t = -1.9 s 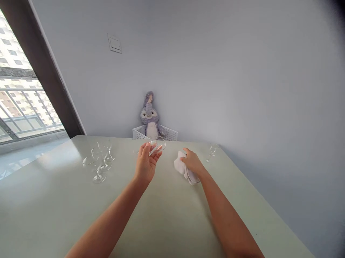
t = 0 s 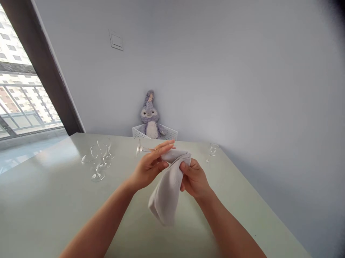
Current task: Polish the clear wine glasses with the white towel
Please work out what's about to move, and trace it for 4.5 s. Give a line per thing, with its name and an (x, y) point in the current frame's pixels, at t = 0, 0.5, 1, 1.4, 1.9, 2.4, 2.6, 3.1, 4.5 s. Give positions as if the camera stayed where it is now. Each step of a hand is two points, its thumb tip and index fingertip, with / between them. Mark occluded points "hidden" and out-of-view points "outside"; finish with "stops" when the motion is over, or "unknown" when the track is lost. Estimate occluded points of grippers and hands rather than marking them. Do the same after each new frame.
white towel: (168, 188) (169, 182) (171, 168) (169, 166) (175, 170) (194, 166) (195, 154) (179, 160) (156, 196)
clear wine glass: (159, 152) (160, 153) (159, 155) (157, 154) (167, 153) (168, 160) (161, 150) (172, 147) (155, 149)
left hand: (168, 164)/(170, 146) (168, 168)/(171, 146) (163, 170)/(168, 154) (156, 160)/(159, 162) (165, 158)/(170, 147) (163, 163)/(168, 152) (158, 155)/(159, 149) (169, 156)/(168, 152) (166, 153)/(154, 141)
right hand: (179, 165)/(176, 177) (176, 172)/(173, 185) (175, 174)/(166, 175) (173, 172)/(166, 174) (181, 162)/(182, 171) (199, 167)/(194, 173) (193, 163)/(186, 161) (189, 150)/(179, 151) (165, 169)/(168, 166)

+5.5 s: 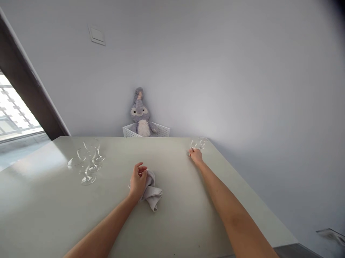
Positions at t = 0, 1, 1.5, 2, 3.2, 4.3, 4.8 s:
white towel: (151, 191) (151, 191) (142, 185) (166, 177) (166, 185) (165, 191) (166, 192)
clear wine glass: (81, 170) (82, 172) (83, 169) (127, 160) (160, 173) (158, 177) (160, 177)
left hand: (146, 170)/(144, 164) (77, 180)/(86, 180) (67, 175)/(84, 169) (123, 158)/(126, 161) (165, 179)/(164, 169) (163, 180)/(167, 167) (165, 182)/(168, 170)
right hand: (190, 151)/(189, 154) (172, 170)/(170, 170) (143, 200)/(143, 194) (170, 168)/(171, 169) (167, 184)/(163, 180) (170, 180)/(166, 184) (167, 190)/(166, 193)

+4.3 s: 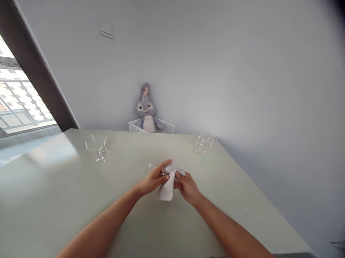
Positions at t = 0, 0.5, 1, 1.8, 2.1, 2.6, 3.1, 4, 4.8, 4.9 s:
white towel: (169, 183) (170, 185) (171, 179) (170, 169) (177, 174) (170, 179) (152, 200) stops
clear wine glass: (163, 169) (165, 170) (166, 170) (165, 170) (170, 165) (168, 163) (139, 149) (212, 151) (210, 149) (210, 149)
left hand: (167, 174)/(172, 162) (169, 177)/(173, 165) (163, 171)/(167, 165) (161, 174)/(160, 176) (166, 172)/(166, 166) (166, 171)/(171, 168) (155, 161)/(159, 158) (166, 173)/(169, 165) (134, 154)/(130, 151) (116, 152)/(113, 152)
right hand: (174, 175)/(170, 178) (171, 184)/(170, 187) (176, 173)/(172, 174) (172, 181)/(167, 169) (185, 162)/(179, 168) (168, 180)/(162, 178) (161, 194)/(159, 177) (209, 153)/(208, 154) (199, 165)/(200, 163) (187, 167)/(187, 166)

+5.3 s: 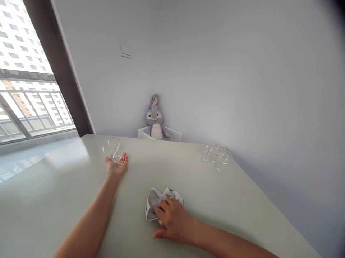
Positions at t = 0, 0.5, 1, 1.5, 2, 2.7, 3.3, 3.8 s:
white towel: (162, 201) (170, 190) (181, 162) (172, 174) (165, 175) (165, 179) (167, 175) (164, 183)
clear wine glass: (112, 154) (125, 153) (162, 165) (158, 166) (161, 166) (160, 170) (162, 170) (160, 173)
left hand: (104, 158)/(112, 156) (120, 152)/(125, 155) (162, 165)/(161, 160) (163, 170)/(159, 160) (166, 173)/(166, 163) (163, 171)/(166, 165) (165, 175)/(166, 165) (160, 167)/(165, 171)
right hand: (153, 239)/(155, 212) (173, 188)/(174, 195) (184, 162)/(182, 167) (180, 160)/(177, 168) (166, 181)/(161, 173) (166, 176)/(164, 174) (168, 173)/(164, 173) (163, 184)/(160, 178)

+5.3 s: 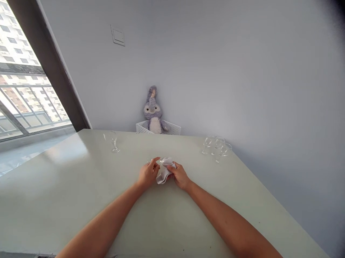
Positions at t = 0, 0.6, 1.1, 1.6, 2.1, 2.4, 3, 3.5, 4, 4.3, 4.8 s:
white towel: (164, 171) (167, 179) (169, 184) (170, 180) (169, 179) (170, 180) (167, 172) (172, 166) (183, 144) (171, 156) (166, 166)
clear wine glass: (161, 164) (161, 170) (159, 178) (162, 175) (161, 176) (162, 176) (162, 165) (166, 162) (164, 157) (166, 164) (166, 158)
left hand: (160, 166)/(162, 158) (162, 173)/(163, 165) (162, 178)/(164, 179) (162, 177)/(164, 174) (162, 178)/(164, 173) (162, 177)/(165, 174) (161, 169)/(162, 164) (165, 168)/(164, 162) (162, 164)/(162, 164) (163, 170)/(163, 171) (161, 168)/(164, 165)
right hand: (168, 165)/(166, 164) (168, 174)/(165, 171) (171, 182)/(166, 177) (171, 177)/(167, 174) (172, 178)/(165, 173) (172, 178)/(165, 172) (168, 168)/(166, 165) (172, 165)/(168, 163) (180, 160)/(175, 151) (168, 162)/(164, 159) (174, 160)/(165, 161)

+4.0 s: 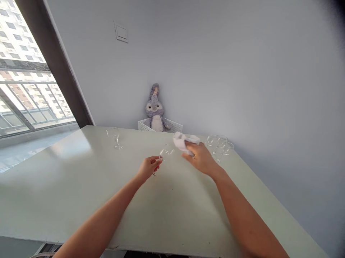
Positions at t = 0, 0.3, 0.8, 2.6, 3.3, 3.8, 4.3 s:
white towel: (184, 142) (172, 153) (167, 164) (159, 174) (169, 174) stops
clear wine glass: (164, 154) (166, 161) (167, 155) (143, 149) (203, 149) (209, 148) (208, 148)
left hand: (162, 161)/(162, 161) (164, 167)/(164, 168) (161, 165)/(164, 162) (153, 154)/(140, 143) (161, 160)/(153, 149) (156, 158)/(151, 150) (141, 154)/(137, 150)
right hand: (181, 157)/(176, 149) (169, 159)/(165, 156) (175, 157)/(166, 158) (155, 191)/(157, 174) (196, 152)/(195, 154) (209, 153)/(207, 155) (192, 161)/(192, 160)

